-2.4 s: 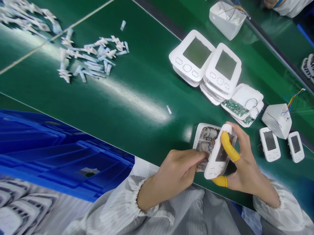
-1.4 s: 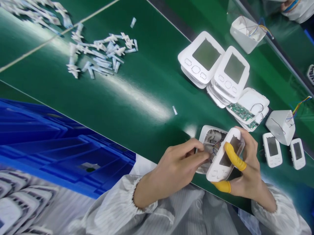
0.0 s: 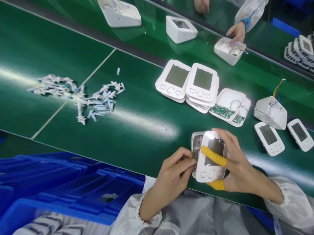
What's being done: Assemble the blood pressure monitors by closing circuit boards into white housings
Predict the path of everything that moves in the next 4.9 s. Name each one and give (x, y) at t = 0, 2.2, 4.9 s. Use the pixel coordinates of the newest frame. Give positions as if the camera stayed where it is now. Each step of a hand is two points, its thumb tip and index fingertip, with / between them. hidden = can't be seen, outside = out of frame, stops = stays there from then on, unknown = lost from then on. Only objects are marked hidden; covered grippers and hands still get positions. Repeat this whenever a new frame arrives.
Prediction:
white monitor front panel with screen: (211, 157) (220, 181) hidden
white monitor base housing: (198, 148) (230, 169) hidden
right hand: (208, 172)/(201, 149) (220, 207)/(250, 177) unknown

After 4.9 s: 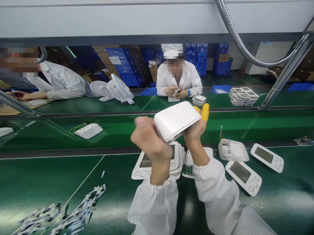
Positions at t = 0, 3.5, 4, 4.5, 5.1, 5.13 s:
white monitor base housing: hidden hidden outside (216, 193) hidden hidden

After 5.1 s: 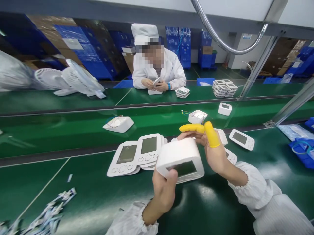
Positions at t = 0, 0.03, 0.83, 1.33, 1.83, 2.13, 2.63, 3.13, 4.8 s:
white monitor front panel with screen: hidden hidden (124, 141) (118, 133) stops
white monitor base housing: (179, 153) (174, 153) (125, 154) (118, 144) stops
white base housing with wires: (197, 117) (197, 117) (197, 117) (197, 117) (207, 116) (175, 125) (157, 182) (188, 201) (177, 209)
white front panel with screen and circuit board: (241, 139) (241, 139) (241, 139) (241, 139) (241, 139) (241, 139) (241, 139) (241, 139) (225, 153)
left hand: (173, 167)/(171, 152) (169, 164)/(170, 150) (158, 139)/(163, 137) (162, 150)/(169, 153) (183, 166)/(185, 168) (200, 166)/(177, 135) (177, 190)/(170, 164) (181, 194)/(182, 175) (170, 194)/(177, 194)
right hand: (202, 126)/(180, 133) (199, 127)/(179, 132) (178, 127)/(177, 130) (200, 105)/(201, 104) (212, 106)/(214, 104) (200, 123)/(204, 121) (167, 207)/(161, 188) (224, 168)/(221, 156) (219, 162)/(223, 144)

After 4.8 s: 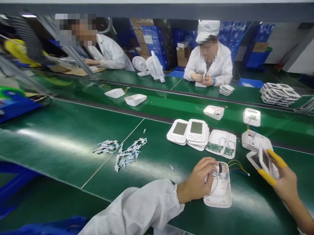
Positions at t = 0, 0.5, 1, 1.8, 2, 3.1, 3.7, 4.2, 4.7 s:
white base housing with wires: (218, 185) (217, 181) (218, 192) stops
white front panel with screen and circuit board: (268, 162) (256, 167) (235, 174) (218, 155) (221, 158) (217, 158) (213, 160) (211, 155) (213, 155)
left hand: (211, 172)/(218, 174) (213, 180)/(219, 165) (210, 167)/(208, 172) (212, 173)/(202, 144) (211, 174)/(202, 141) (209, 165)/(214, 164) (208, 162)/(210, 163) (205, 165)/(206, 152) (207, 167)/(199, 153)

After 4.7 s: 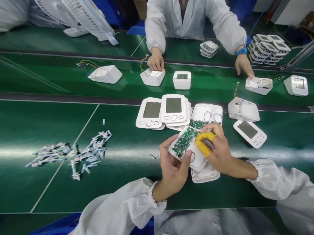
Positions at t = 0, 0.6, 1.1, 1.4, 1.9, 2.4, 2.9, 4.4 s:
white front panel with screen and circuit board: (189, 149) (190, 150) (190, 151) (189, 150) (190, 148) (190, 148) (187, 147) (191, 142)
left hand: (190, 152)/(178, 138) (192, 153)/(176, 145) (195, 153)/(180, 141) (194, 151)/(183, 135) (194, 151)/(183, 132) (194, 151)/(184, 132) (191, 149)/(181, 131) (192, 141)/(181, 128)
right hand: (200, 141)/(199, 142) (201, 142)/(200, 142) (201, 143)/(199, 143) (198, 142)/(196, 143) (199, 140)/(197, 141) (197, 141)/(196, 141) (196, 141)/(192, 142) (194, 187)/(193, 187)

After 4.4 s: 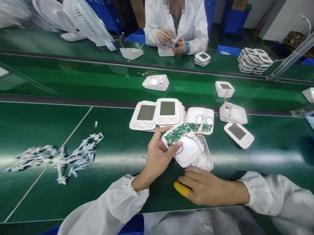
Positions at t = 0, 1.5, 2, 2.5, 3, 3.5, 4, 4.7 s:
white front panel with screen and circuit board: (183, 144) (190, 157) (187, 154) (186, 150) stops
left hand: (183, 142)/(173, 130) (192, 154)/(193, 161) (186, 153)/(191, 154) (188, 155)/(178, 137) (189, 157)/(181, 140) stops
right hand: (185, 188)/(185, 189) (199, 156)/(191, 156) (197, 150)/(196, 153) (195, 148)/(195, 149) (196, 148)/(196, 150) stops

